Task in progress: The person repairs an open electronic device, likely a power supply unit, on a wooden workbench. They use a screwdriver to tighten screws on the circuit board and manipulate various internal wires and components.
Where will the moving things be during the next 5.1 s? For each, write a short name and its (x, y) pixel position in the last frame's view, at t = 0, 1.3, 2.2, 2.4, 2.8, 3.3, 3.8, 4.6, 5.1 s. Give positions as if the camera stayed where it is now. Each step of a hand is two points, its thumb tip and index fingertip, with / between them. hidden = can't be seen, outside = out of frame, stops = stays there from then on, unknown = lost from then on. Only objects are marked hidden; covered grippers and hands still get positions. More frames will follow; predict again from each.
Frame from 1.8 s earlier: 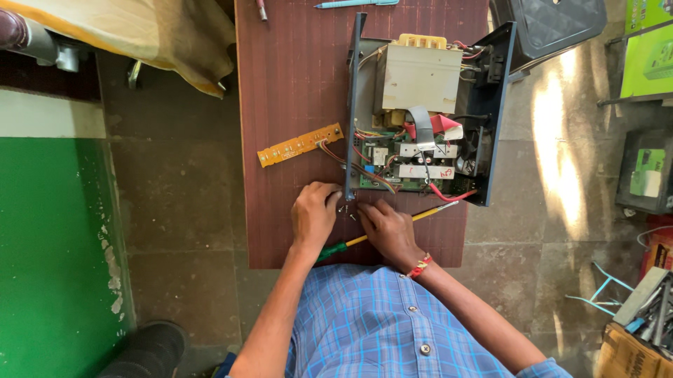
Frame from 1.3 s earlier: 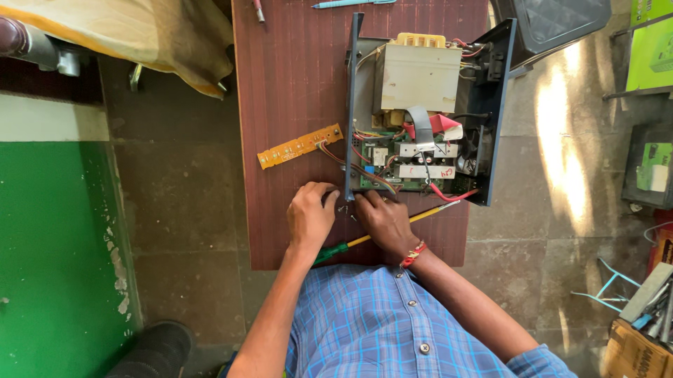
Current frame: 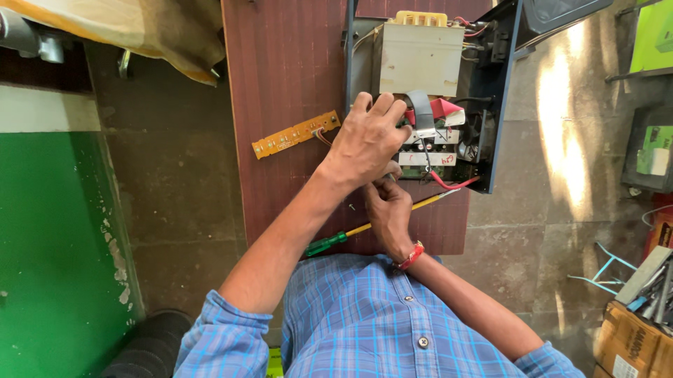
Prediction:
screwdriver with green handle and yellow shaft: (366, 227) (366, 227) (366, 227) (366, 227) (366, 227) (366, 227) (376, 219) (583, 263) (451, 200)
left hand: (393, 162)/(400, 136) (404, 135)/(403, 130) (403, 133)/(402, 127) (402, 134)/(401, 127) (402, 132)/(402, 126) (401, 134)/(400, 128) (396, 136)/(397, 129) (392, 163)/(387, 136) (396, 147)/(390, 136)
right hand: (366, 183)/(365, 185) (370, 177)/(371, 185) (371, 179)/(368, 187) (368, 180)/(367, 187) (369, 180)/(368, 186) (368, 180)/(368, 187) (387, 232)/(379, 214) (498, 256)/(498, 252) (393, 199)/(392, 192)

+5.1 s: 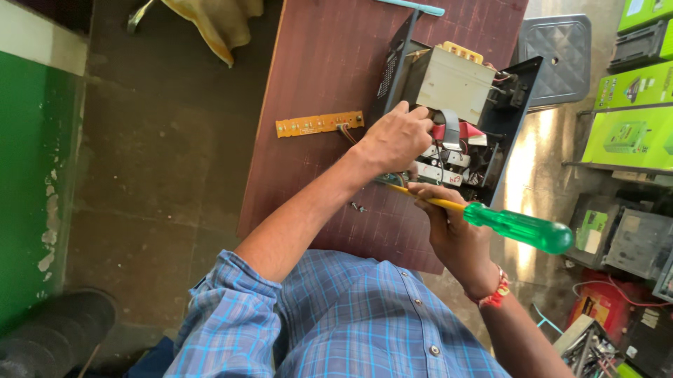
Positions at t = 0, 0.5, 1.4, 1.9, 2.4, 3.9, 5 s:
screwdriver with green handle and yellow shaft: (468, 212) (459, 204) (440, 207) (433, 204) (443, 199) (438, 210) (437, 198)
left hand: (415, 159)/(413, 147) (419, 142)/(412, 145) (421, 143)/(414, 144) (421, 143)/(415, 144) (421, 141)/(414, 141) (413, 150)/(411, 146) (419, 146)/(413, 145)
right hand: (420, 199)/(424, 191) (410, 190)/(413, 182) (393, 191)/(407, 181) (386, 186)/(399, 179) (390, 187)/(398, 177) (403, 199)/(394, 192) (403, 187)/(405, 180)

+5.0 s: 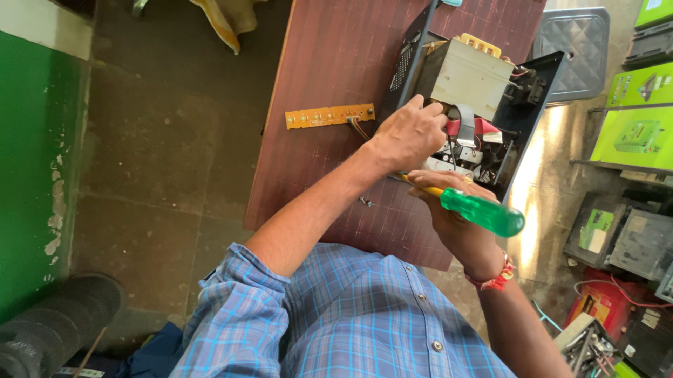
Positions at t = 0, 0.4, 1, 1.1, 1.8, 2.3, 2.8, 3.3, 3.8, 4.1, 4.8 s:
screwdriver with green handle and yellow shaft: (449, 198) (483, 209) (608, 296) (627, 293) (575, 223) (569, 222) (568, 223) (568, 223) (569, 226) (568, 222) (560, 233)
left hand: (429, 144)/(423, 143) (423, 163)/(424, 143) (419, 166)/(420, 143) (419, 166)/(421, 142) (416, 166)/(419, 142) (417, 163)/(418, 142) (418, 165)/(420, 142) (418, 161)/(419, 143) (419, 164)/(420, 143) (417, 166)/(419, 143) (426, 152)/(432, 120)
right hand: (415, 187)/(418, 179) (445, 195)/(442, 186) (554, 259)/(567, 261) (577, 256)/(590, 260) (527, 203)/(533, 208) (526, 208)/(531, 208) (528, 215)/(539, 212) (533, 213)/(538, 206) (530, 212)/(540, 212) (532, 220)/(539, 211) (532, 223)/(539, 214)

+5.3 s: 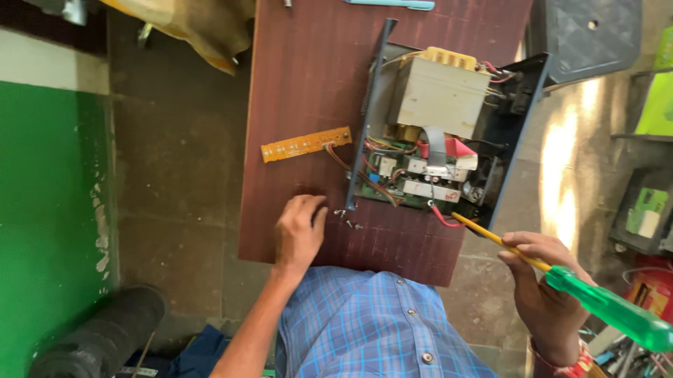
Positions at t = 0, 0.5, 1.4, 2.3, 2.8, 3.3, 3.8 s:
screwdriver with green handle and yellow shaft: (549, 269) (549, 271) (608, 289) (577, 319) (575, 317) (581, 320) (606, 316)
left hand: (322, 208)/(320, 198) (346, 205)/(343, 201) (354, 228)/(354, 223) (349, 205)/(343, 199) (354, 202)/(345, 204) (350, 226)/(347, 218) (389, 226)/(395, 221)
right hand: (502, 250)/(523, 244) (505, 250)/(512, 243) (565, 263)/(580, 271) (521, 288)/(536, 286) (519, 284)/(534, 282) (531, 289)/(545, 292) (609, 318)/(608, 314)

